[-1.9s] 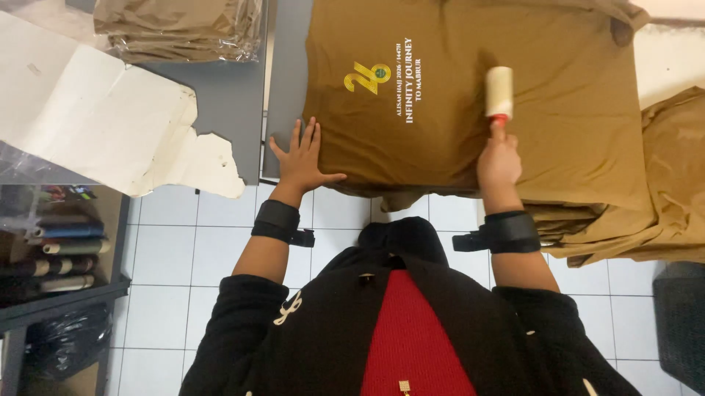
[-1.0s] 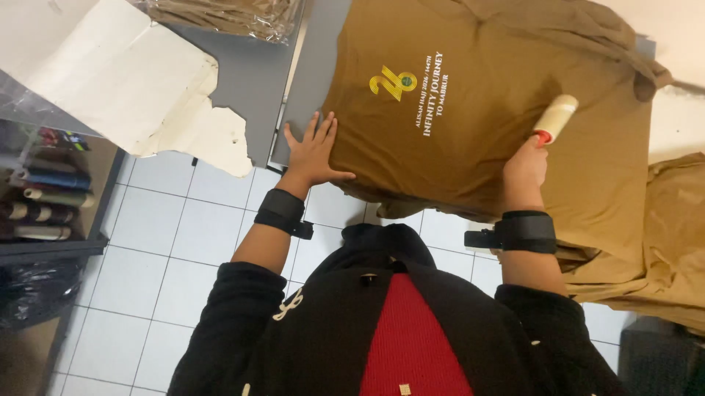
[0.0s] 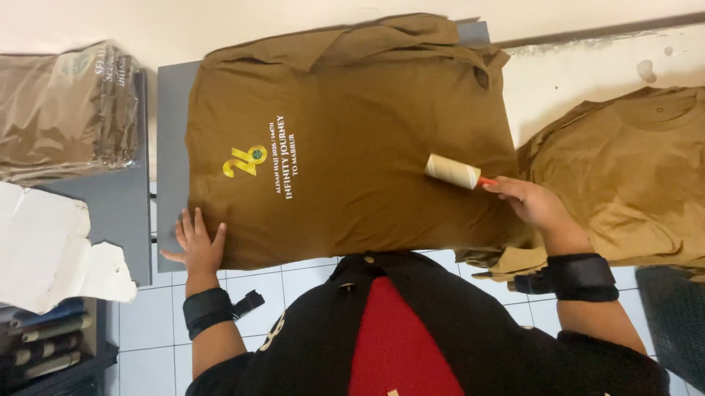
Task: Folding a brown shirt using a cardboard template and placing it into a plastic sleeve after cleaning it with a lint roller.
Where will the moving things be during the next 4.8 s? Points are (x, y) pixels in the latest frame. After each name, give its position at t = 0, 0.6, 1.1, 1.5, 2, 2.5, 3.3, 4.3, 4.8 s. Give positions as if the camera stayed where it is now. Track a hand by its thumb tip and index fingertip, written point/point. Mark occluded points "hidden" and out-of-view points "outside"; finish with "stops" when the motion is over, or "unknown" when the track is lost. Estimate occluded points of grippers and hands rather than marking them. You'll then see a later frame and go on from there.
lint roller with red handle: (467, 177) (448, 186) (418, 179) (363, 188) (301, 156) (284, 107) (495, 125) (535, 152) (573, 179)
left hand: (226, 229)/(197, 211) (243, 244)/(206, 223) (229, 250)/(210, 230) (231, 246)/(223, 222) (242, 242)/(232, 218) (242, 242)/(232, 216) (250, 240)/(242, 213) (236, 288)/(219, 273) (187, 316)/(157, 292)
right hand: (506, 195)/(488, 184) (491, 190)/(472, 176) (457, 185)/(442, 173) (404, 192)/(390, 178) (333, 179)/(334, 160) (304, 133)/(311, 125) (517, 149)/(519, 140) unknown

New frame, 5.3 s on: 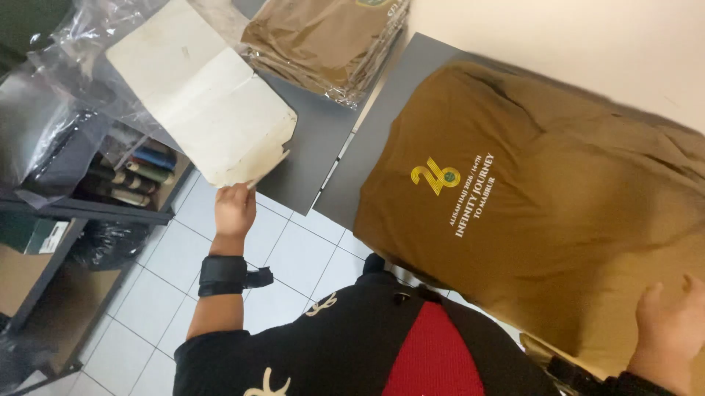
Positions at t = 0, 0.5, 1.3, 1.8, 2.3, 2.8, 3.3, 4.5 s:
white cardboard template: (202, 97) (239, 116) (439, 224) (458, 248) (462, 245) (500, 250) (502, 226) (493, 217)
left hand: (253, 193)/(259, 183) (308, 161)/(308, 160) (374, 245)/(376, 220) (343, 226)/(325, 195) (338, 224)/(327, 199) (366, 192)/(362, 163) (363, 188)/(358, 159) (367, 196)/(366, 176)
right hand: (670, 290)/(694, 284) (597, 330)/(617, 322) (538, 312)/(554, 311) (550, 328)/(589, 341) (572, 325)/(603, 326) (602, 355)/(632, 362) (614, 315)/(668, 340) (562, 324)/(570, 304)

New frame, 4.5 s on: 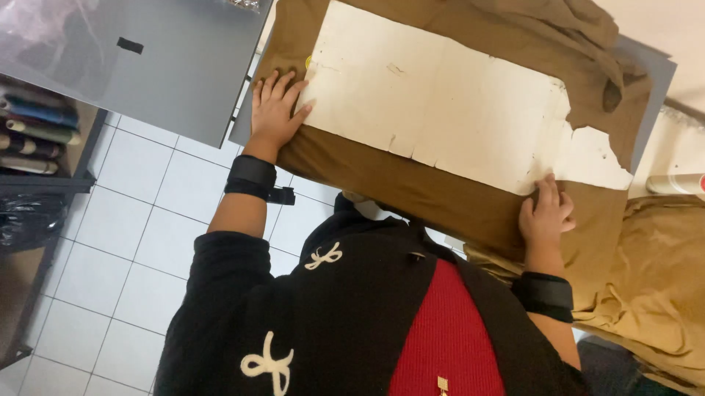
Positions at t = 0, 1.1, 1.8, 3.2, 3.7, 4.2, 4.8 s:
white cardboard template: (454, 108) (452, 106) (449, 105) (476, 95) stops
brown long-sleeved printed shirt: (452, 116) (452, 116) (452, 116) (452, 116) (459, 172) (456, 164) (460, 155)
left hand: (310, 107)/(304, 84) (314, 108)/(301, 78) (303, 119)/(278, 86) (290, 155)/(253, 148) (336, 198)/(331, 185) (288, 207)/(286, 199) (283, 17)/outside
right hand: (529, 203)/(536, 183) (532, 212)/(527, 191) (529, 212)/(525, 192) (579, 225)/(588, 215) (591, 273)/(590, 269) (597, 271)/(624, 270) (694, 195)/(699, 181)

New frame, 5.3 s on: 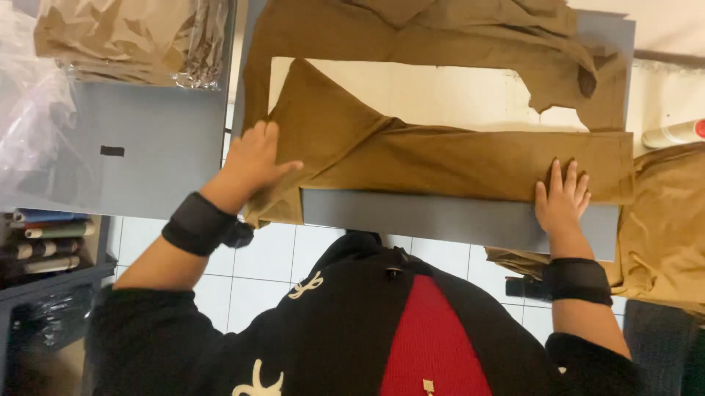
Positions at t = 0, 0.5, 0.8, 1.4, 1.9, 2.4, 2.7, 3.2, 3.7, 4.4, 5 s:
brown long-sleeved printed shirt: (430, 134) (425, 138) (429, 133) (419, 149) (425, 150) (412, 153) (402, 131) (385, 116) (407, 115) (421, 149) (430, 147)
left hand: (299, 167)/(272, 134) (261, 213)/(245, 219) (254, 41)/(262, 43) (316, 177)/(299, 145) (325, 184)/(280, 155) (321, 185)/(298, 153) (319, 183)/(303, 153) (319, 177)/(301, 149) (313, 178)/(297, 148) (319, 193)/(299, 172) (321, 191)/(296, 168)
right hand: (537, 186)/(559, 160) (540, 186)/(556, 163) (531, 187)/(550, 165) (521, 198)/(550, 177) (631, 219)/(642, 223) (521, 127)/(530, 115) (396, 75)/(406, 44) outside outside (588, 169)/(603, 151) (582, 158)/(594, 158)

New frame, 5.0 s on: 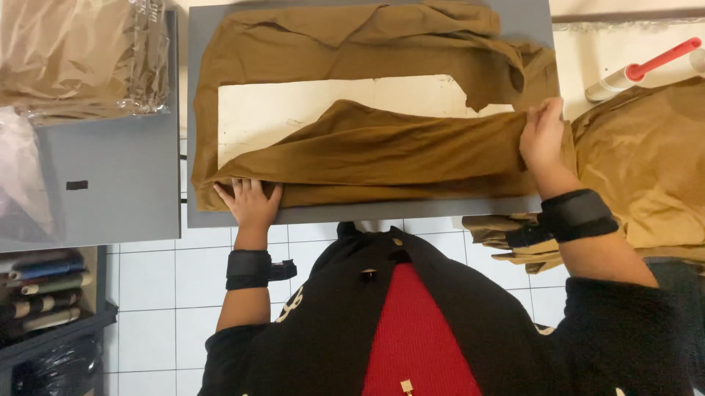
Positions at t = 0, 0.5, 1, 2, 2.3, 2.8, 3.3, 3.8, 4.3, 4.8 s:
brown long-sleeved printed shirt: (380, 121) (376, 118) (378, 103) (391, 110) (388, 99) (402, 74) (388, 90) (400, 101) (390, 110) (391, 94)
left hand: (281, 183)/(253, 164) (281, 181)/(251, 169) (283, 179)/(256, 163) outside outside outside (37, 253)/(2, 229) (285, 267)/(286, 260) (320, 225)/(332, 180) (310, 142)/(313, 140)
right hand: (532, 109)/(543, 106) (508, 139)/(511, 120) (497, 148)/(518, 115) (522, 56)/(513, 42) (517, 54)/(505, 41) outside (593, 99)/(581, 88) (401, 207)/(382, 151) (394, 292)/(362, 285) (422, 278)/(407, 263)

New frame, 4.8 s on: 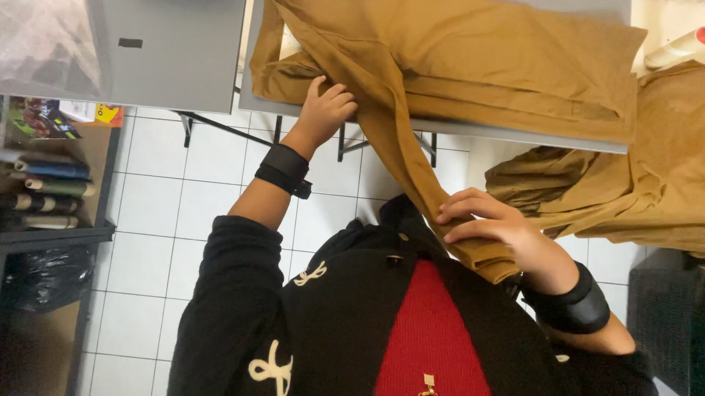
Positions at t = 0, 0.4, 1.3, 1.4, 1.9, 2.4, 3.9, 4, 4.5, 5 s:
left hand: (347, 108)/(351, 106) (337, 108)/(357, 93) (313, 132)/(312, 128) (311, 130)/(313, 129) (311, 131)/(312, 132) (312, 131)/(312, 131) (371, 116)/(367, 115) (366, 113)/(363, 111) (346, 131)/(340, 129) (301, 130)/(319, 119)
right hand: (459, 260)/(447, 242) (481, 262)/(453, 248) (460, 205)/(464, 198) (457, 208)/(460, 201) (450, 212)/(451, 209) (464, 185)/(465, 182) (477, 220)/(469, 222) (478, 220)/(471, 221) (478, 217)/(469, 219) (472, 222)/(463, 219)

